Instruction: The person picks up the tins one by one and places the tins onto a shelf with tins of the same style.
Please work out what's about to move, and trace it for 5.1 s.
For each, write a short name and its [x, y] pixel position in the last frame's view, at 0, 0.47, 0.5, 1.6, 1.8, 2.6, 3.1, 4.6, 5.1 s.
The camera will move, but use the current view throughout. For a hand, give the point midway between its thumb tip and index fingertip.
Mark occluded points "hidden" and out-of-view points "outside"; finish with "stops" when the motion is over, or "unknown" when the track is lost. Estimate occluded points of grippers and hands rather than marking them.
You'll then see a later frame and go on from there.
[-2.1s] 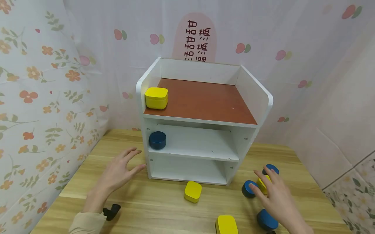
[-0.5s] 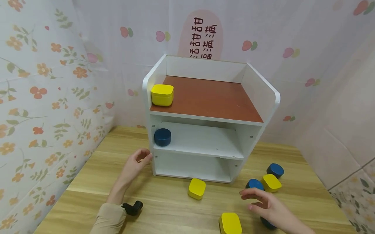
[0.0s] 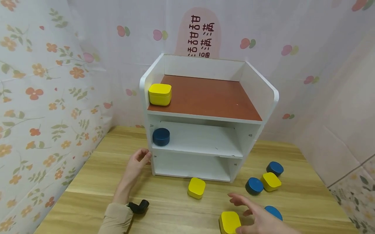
yellow square tin: [230, 224] [230, 224] [230, 224] [220, 206] [215, 195] [199, 152] [193, 125] [188, 97] [188, 97]
right hand: [234, 210] [232, 216] [232, 216] [221, 208] [215, 197] [201, 155] [196, 127] [189, 95] [189, 95]

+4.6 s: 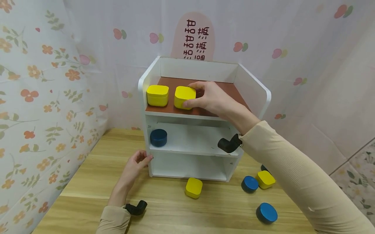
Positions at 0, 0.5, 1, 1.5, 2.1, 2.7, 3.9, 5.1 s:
right hand: [186, 96] [187, 95] [186, 88] [193, 79] [197, 119] [214, 157] [204, 182] [195, 189]

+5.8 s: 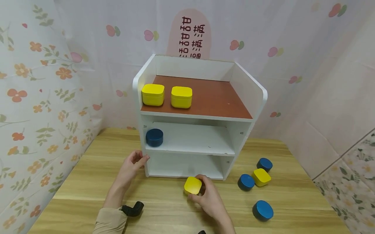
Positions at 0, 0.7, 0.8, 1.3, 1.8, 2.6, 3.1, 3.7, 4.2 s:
yellow square tin: [193, 187] [199, 182] [200, 181] [211, 171] [224, 148] [214, 102] [212, 98] stops
right hand: [193, 188] [199, 183] [201, 182] [213, 171] [227, 149] [216, 101] [213, 96] stops

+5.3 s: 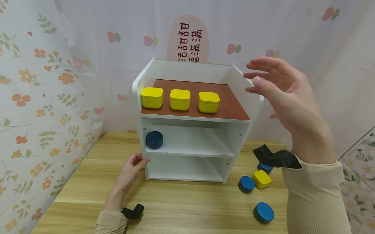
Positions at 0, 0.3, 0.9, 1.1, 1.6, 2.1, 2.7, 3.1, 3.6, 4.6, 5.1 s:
yellow square tin: [261, 179] [261, 179] [261, 179] [261, 179] [261, 179] [261, 179] [261, 179] [263, 179] [262, 180] [269, 175] [272, 170]
right hand: [257, 73] [288, 96] [301, 144] [297, 154] [290, 164] [284, 171] [269, 174] [264, 176] [265, 178] [271, 174] [274, 169]

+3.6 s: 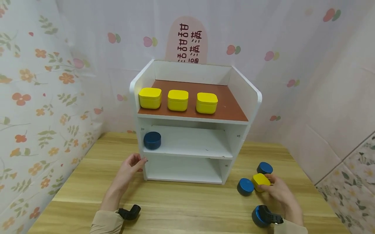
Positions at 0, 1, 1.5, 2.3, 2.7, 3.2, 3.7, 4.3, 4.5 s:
yellow square tin: [261, 182] [268, 178] [270, 172] [268, 168] [258, 166] [241, 155] [243, 128] [239, 104] [238, 103]
right hand: [264, 181] [271, 177] [273, 171] [271, 166] [260, 167] [243, 155] [246, 130] [242, 106] [239, 104]

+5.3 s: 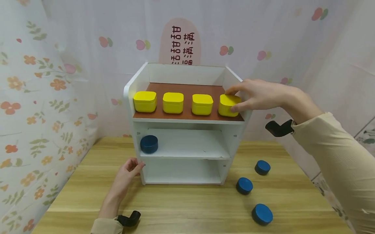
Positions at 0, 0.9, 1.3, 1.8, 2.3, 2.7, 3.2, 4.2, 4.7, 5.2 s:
right hand: [230, 102] [237, 90] [251, 85] [271, 94] [271, 119] [272, 139] [268, 162] [263, 166] stops

